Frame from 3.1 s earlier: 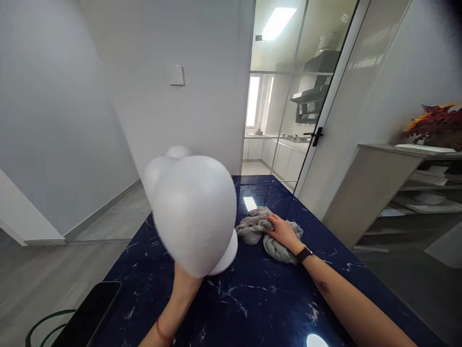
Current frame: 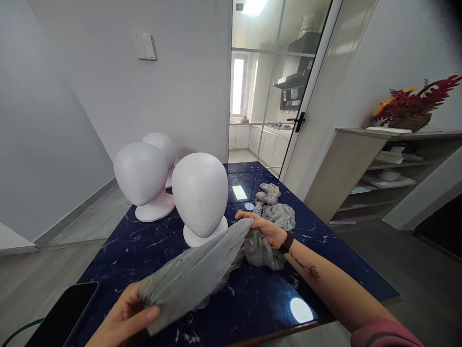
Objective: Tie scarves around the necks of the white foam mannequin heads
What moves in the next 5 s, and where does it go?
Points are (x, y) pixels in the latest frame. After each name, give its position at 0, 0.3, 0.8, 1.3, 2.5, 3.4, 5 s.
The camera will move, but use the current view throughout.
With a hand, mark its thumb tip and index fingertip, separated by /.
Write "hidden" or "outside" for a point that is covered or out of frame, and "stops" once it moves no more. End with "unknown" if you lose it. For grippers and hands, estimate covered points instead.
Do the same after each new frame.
gray scarf: (235, 247) (236, 248) (245, 278) (258, 234) (233, 232) (219, 264) (228, 133)
left hand: (160, 298)/(165, 286) (148, 278)/(151, 274) (209, 285)/(217, 283) unknown
right hand: (246, 229)/(236, 219) (254, 245)/(231, 238) (271, 300)/(258, 292) (257, 209)/(244, 200) (292, 181)/(291, 182) (220, 282)/(212, 256) (265, 132)/(247, 136)

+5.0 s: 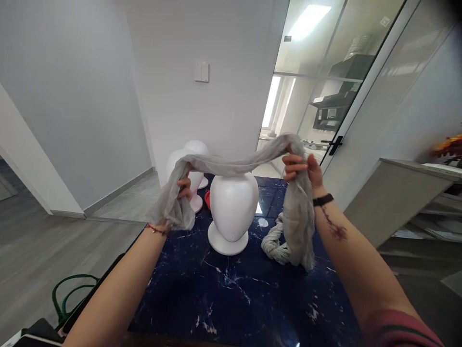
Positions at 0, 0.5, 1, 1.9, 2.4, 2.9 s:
gray scarf: (271, 154) (263, 224) (241, 253) (245, 256) (246, 255) (248, 252)
left hand: (175, 176)/(183, 167) (188, 213)/(188, 218) (228, 247)/(235, 246) (219, 245)/(208, 260) (212, 246)/(205, 230) (210, 228)/(210, 223)
right hand: (304, 156)/(287, 158) (258, 194)/(260, 196) (246, 232)/(241, 238) (241, 241)/(238, 244) stops

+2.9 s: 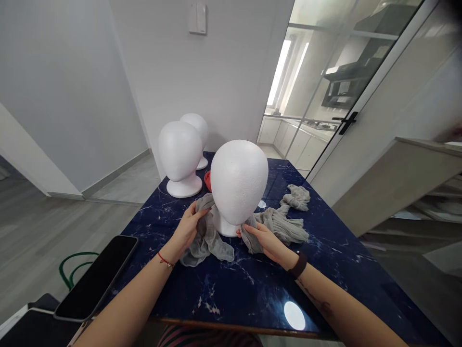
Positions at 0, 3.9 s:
gray scarf: (251, 235) (245, 245)
left hand: (210, 210)/(210, 205) (231, 228)/(236, 227)

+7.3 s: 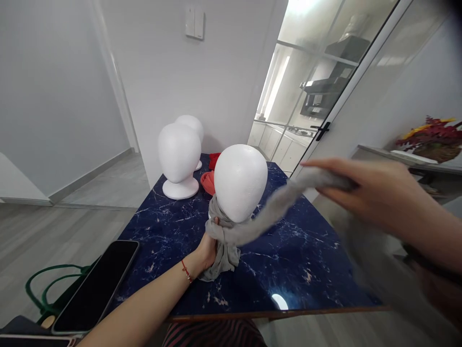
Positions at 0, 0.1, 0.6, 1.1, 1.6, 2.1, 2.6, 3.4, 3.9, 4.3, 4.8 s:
gray scarf: (235, 234) (229, 218) (225, 236) (226, 233) (238, 245) (229, 251) (229, 238) (227, 239) (227, 234) (231, 236) (231, 235)
left hand: (219, 219)/(232, 226) (222, 220)/(232, 227) (229, 223)/(233, 225) (236, 231)/(233, 225) (236, 230)/(234, 227) (224, 242)/(222, 242) (209, 226)/(225, 229) (206, 230)/(203, 231) (211, 241)/(212, 242) (222, 243)/(233, 231) (224, 243)/(230, 231)
right hand: (317, 190)/(303, 173) (272, 122)/(268, 117) (248, 150)/(254, 155) (289, 187)/(294, 199) (253, 295)/(240, 287) (236, 239)/(228, 241) (229, 241)/(231, 250) (224, 257)/(217, 247) (232, 252)/(227, 237) unknown

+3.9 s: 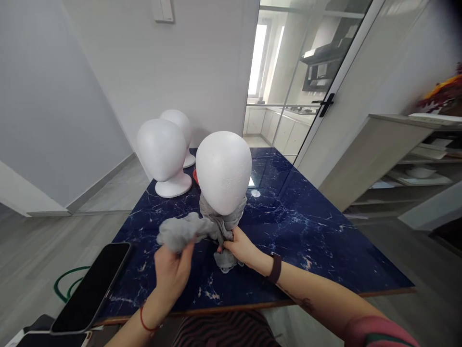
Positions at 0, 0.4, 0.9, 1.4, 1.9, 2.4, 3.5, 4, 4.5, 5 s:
gray scarf: (214, 228) (221, 230) (222, 229) (222, 228) (220, 231) (220, 228) (219, 222) (217, 238) (216, 245) (216, 250)
left hand: (191, 238)/(194, 239) (212, 237)/(223, 225) (216, 237)/(221, 224) (215, 232)/(222, 222) (209, 224)/(205, 220) (213, 225)/(211, 221) (203, 227)/(195, 239) (210, 241)/(215, 240) (216, 239)/(212, 240) (191, 224)/(187, 245)

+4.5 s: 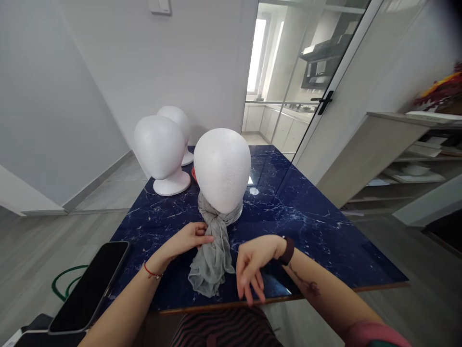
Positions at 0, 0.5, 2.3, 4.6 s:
white foam mannequin head: (222, 173) (221, 174) (237, 178) (270, 127)
gray scarf: (215, 243) (215, 248) (215, 247) (263, 155)
left hand: (215, 236)/(211, 238) (190, 222)/(185, 243) (206, 213)/(206, 209) unknown
right hand: (243, 277)/(244, 293) (237, 219)/(241, 189) (236, 212)/(234, 195) (268, 165)/(269, 169)

